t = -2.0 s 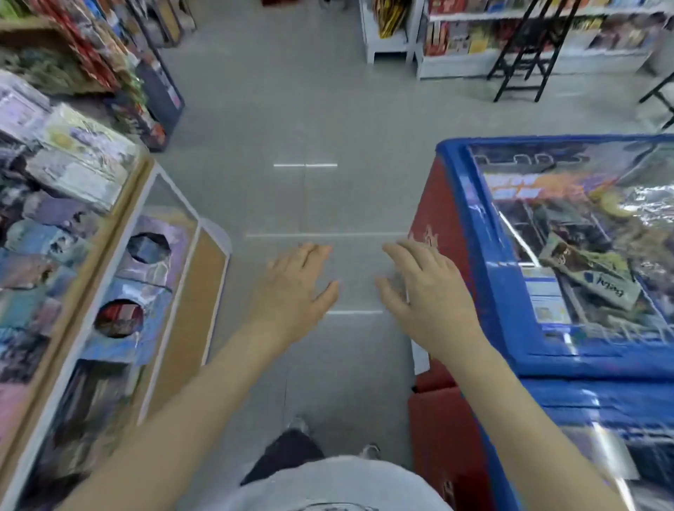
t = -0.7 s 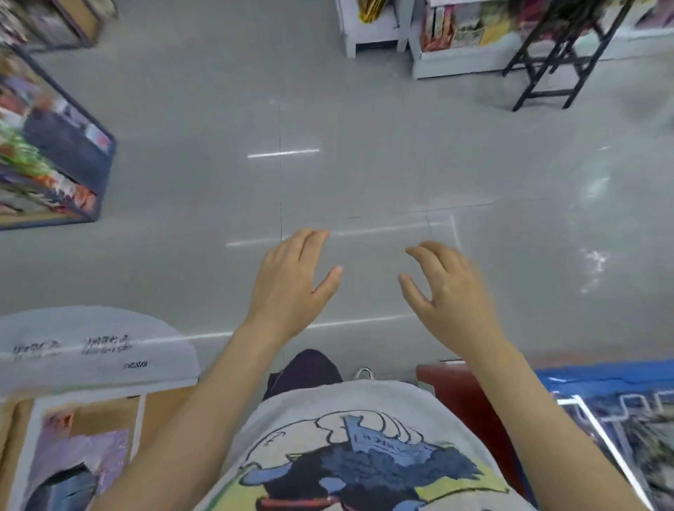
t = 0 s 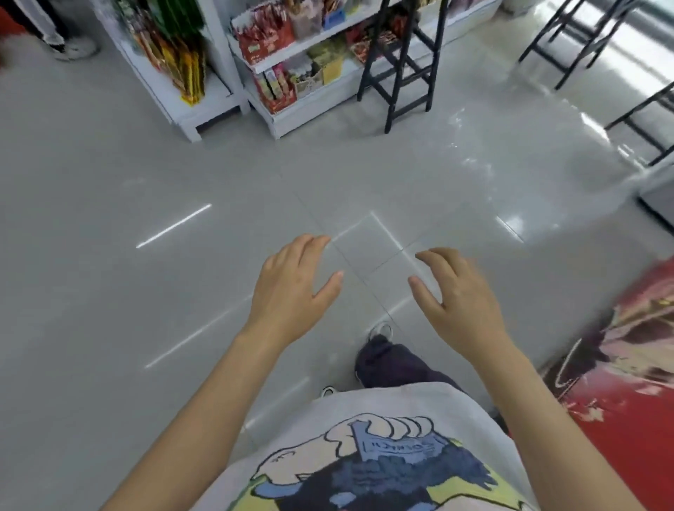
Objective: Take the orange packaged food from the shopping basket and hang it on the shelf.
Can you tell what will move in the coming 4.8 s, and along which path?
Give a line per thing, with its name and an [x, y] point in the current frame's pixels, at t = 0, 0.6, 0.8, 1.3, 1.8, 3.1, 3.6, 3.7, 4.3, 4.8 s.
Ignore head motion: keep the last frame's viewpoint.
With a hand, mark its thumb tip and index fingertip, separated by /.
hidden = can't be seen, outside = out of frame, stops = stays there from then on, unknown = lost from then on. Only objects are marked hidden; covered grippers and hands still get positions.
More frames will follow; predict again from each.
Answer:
left hand: [335, 272]/[320, 246] [375, 15]/[361, 17] outside outside outside outside outside outside outside outside
right hand: [417, 277]/[420, 260] [441, 10]/[444, 12] outside outside outside outside outside outside outside outside

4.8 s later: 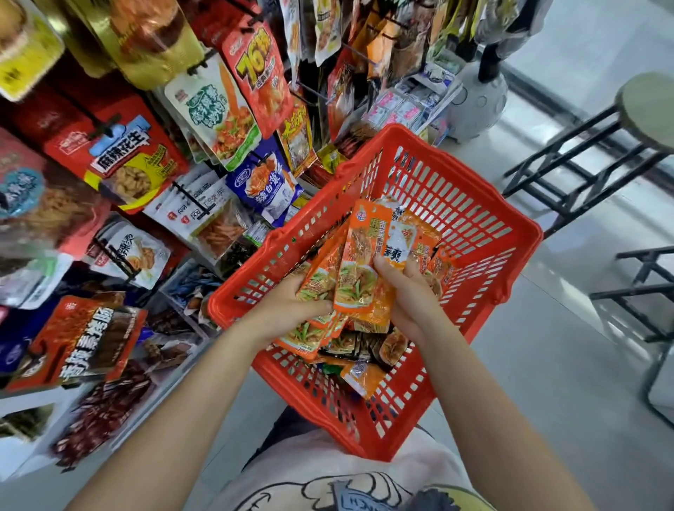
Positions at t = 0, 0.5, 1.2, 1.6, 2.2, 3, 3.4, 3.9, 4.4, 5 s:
orange snack packet: hidden [394, 275] [388, 276] [382, 270] [200, 169] hidden hidden hidden hidden hidden
bunch of orange snack packets: [316, 300] [311, 274] [326, 300] [292, 265] hidden hidden hidden hidden hidden hidden
left hand: [341, 304]/[335, 283] [328, 286]/[321, 274] [334, 314]/[335, 291] [314, 259]/[326, 255] [219, 227]/[231, 144] unknown
right hand: [371, 250]/[377, 236] [382, 259]/[394, 247] [367, 260]/[386, 255] [368, 262]/[372, 240] unknown

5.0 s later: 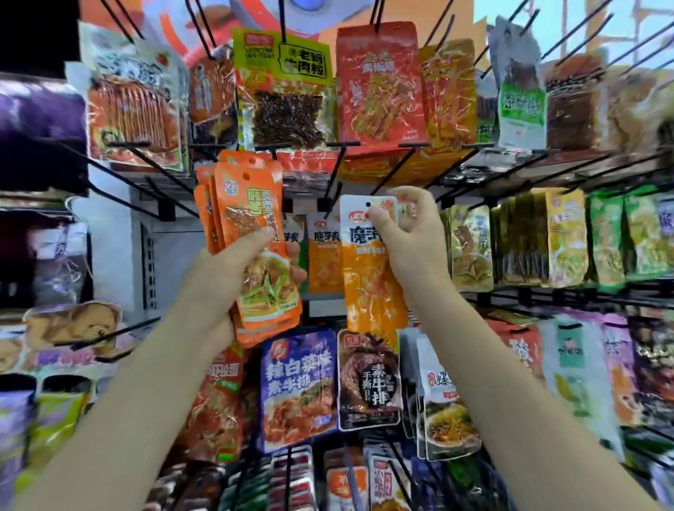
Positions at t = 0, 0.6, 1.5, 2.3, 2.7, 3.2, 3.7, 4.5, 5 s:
orange and white konjac snack packet: [373, 263] [343, 238] hidden hidden hidden hidden hidden hidden [332, 221]
orange snack packet: [258, 248] [265, 250] [400, 232] [405, 267] hidden hidden hidden hidden hidden
orange snack packet: hidden hidden [328, 261] [361, 261] [408, 240] [415, 268] hidden hidden hidden
orange snack packet: hidden hidden hidden hidden [340, 268] [375, 259] [409, 247] hidden hidden
orange snack packet: hidden hidden hidden hidden hidden [329, 225] [340, 250] [412, 241] [416, 263]
bunch of orange snack packets: [244, 248] [257, 251] [320, 248] [329, 224] [324, 239] [329, 235] [328, 231] [342, 235] [377, 240]
left hand: [278, 231]/[288, 233] [281, 234]/[295, 241] [336, 247]/[347, 243] [372, 242]/[364, 229] [354, 229]/[350, 224] [358, 209]/[349, 220] [359, 220]/[343, 224] [352, 236]/[352, 235] [386, 244]/[384, 241]
right hand: [375, 204]/[384, 198] [343, 185]/[340, 177] [411, 182]/[399, 204] [382, 207]/[384, 232] [414, 183]/[413, 217] [393, 201]/[394, 229] [412, 187]/[421, 210] [415, 184]/[412, 209] [407, 180]/[399, 217]

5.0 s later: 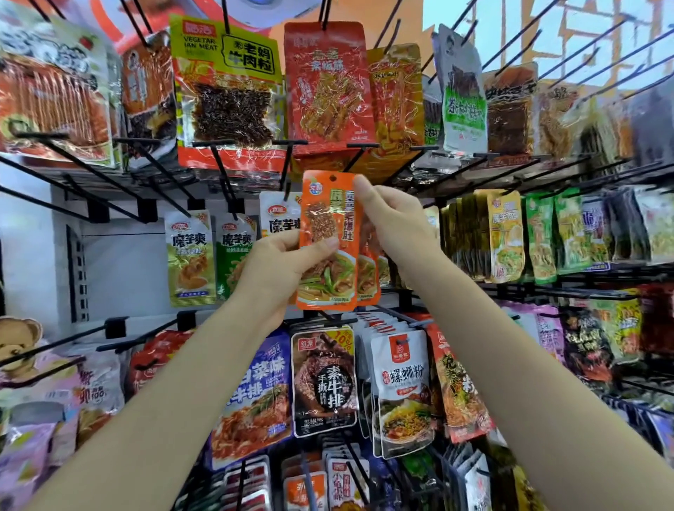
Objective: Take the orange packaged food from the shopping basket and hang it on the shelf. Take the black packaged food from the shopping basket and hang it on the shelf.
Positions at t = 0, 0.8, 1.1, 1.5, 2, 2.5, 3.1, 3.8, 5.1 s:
bunch of orange snack packets: [330, 240] [373, 244] [338, 247] stops
orange snack packet: hidden hidden hidden hidden hidden hidden outside outside [329, 369]
orange snack packet: hidden hidden hidden hidden hidden hidden outside outside [284, 369]
bunch of black snack packets: hidden hidden hidden hidden hidden hidden hidden outside [251, 369]
left hand: [337, 245]/[336, 242] [361, 253]/[351, 198] [325, 266]/[322, 218] [314, 263]/[311, 219] [609, 508]/[595, 471] outside outside outside [321, 405]/[319, 381]
right hand: [357, 180]/[351, 217] [359, 187]/[350, 206] [348, 241]/[358, 196] [339, 251]/[344, 205] [672, 507]/[670, 476] outside outside outside [312, 380]/[331, 329]

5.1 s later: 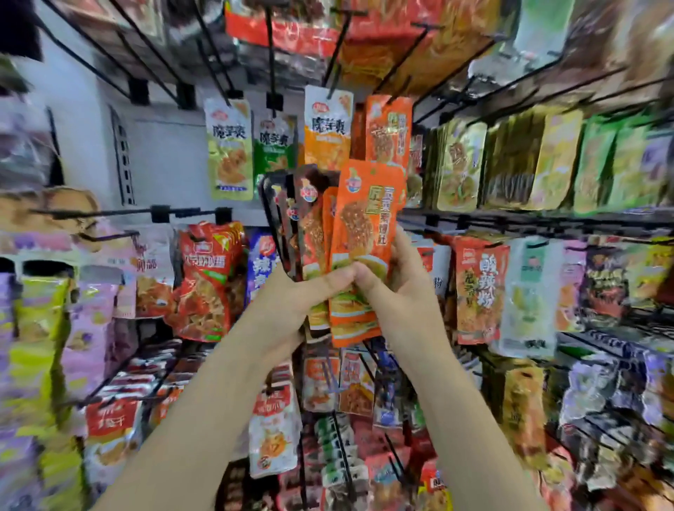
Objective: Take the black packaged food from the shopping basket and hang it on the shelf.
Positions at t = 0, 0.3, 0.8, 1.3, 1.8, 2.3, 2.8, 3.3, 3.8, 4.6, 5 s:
orange snack packet: [364, 253] [376, 196] [412, 150] [400, 148] hidden hidden hidden hidden hidden hidden hidden
orange snack packet: [330, 237] [329, 204] [333, 103] [354, 109] [409, 118] [407, 131] [427, 134] [452, 138] stops
black snack packet: [310, 232] [304, 163] [282, 68] [308, 78] [340, 118] [351, 123] [401, 140] [467, 148] [462, 141] hidden hidden
black snack packet: hidden hidden hidden hidden hidden hidden [321, 142] [367, 133] [396, 133] [465, 136] [464, 143]
bunch of black snack packets: [295, 242] [287, 167] [268, 67] [293, 77] [320, 120] [321, 125] [307, 136] [338, 110] [368, 112] [378, 125] [372, 113]
left hand: [356, 279]/[354, 263] [361, 226]/[361, 215] [348, 108]/[340, 109] [363, 117]/[359, 117] [351, 97]/[360, 130] [369, 121]/[353, 132] [341, 125]/[337, 142] [382, 115]/[365, 122] [424, 105]/[390, 126] [406, 112]/[398, 129] [428, 118]/[392, 119]
right hand: [349, 259]/[369, 219] [375, 176]/[379, 162] [427, 84]/[414, 118] [416, 90]/[428, 99] [423, 81]/[407, 106] [432, 81]/[437, 93] [416, 88]/[410, 123] [488, 81]/[475, 97] [479, 76]/[473, 108] [492, 74]/[473, 110] [483, 88]/[490, 112]

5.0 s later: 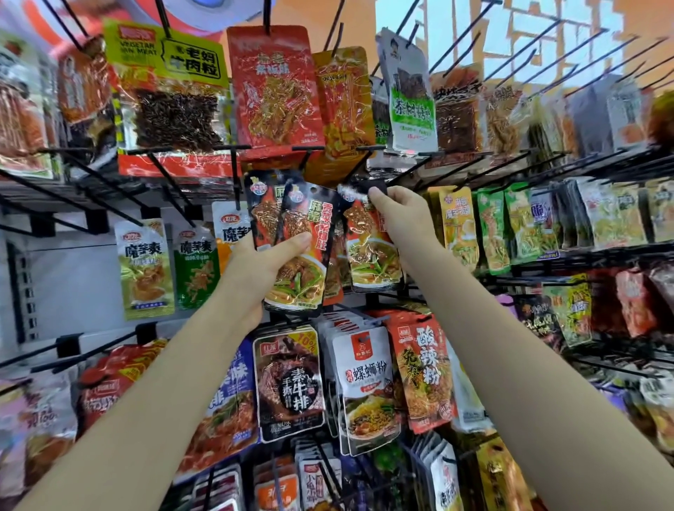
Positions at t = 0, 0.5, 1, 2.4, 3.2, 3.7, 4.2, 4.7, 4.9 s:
black snack packet: [301, 245] [307, 245] [353, 237] [350, 238] hidden hidden hidden hidden hidden
bunch of black snack packets: [274, 227] [278, 224] [300, 233] [385, 237] [374, 236] [359, 241] [359, 241] hidden hidden
left hand: [322, 228]/[297, 226] [327, 226]/[292, 224] [312, 209]/[302, 213] [337, 221]/[314, 180] [336, 229]/[316, 179] [314, 250]/[308, 204] [421, 308]/[417, 282] outside outside
right hand: [373, 188]/[383, 209] [372, 187]/[380, 204] [366, 195]/[366, 218] [384, 168]/[390, 199] [370, 177]/[376, 197] [343, 226]/[348, 189] [464, 288]/[463, 261] outside outside

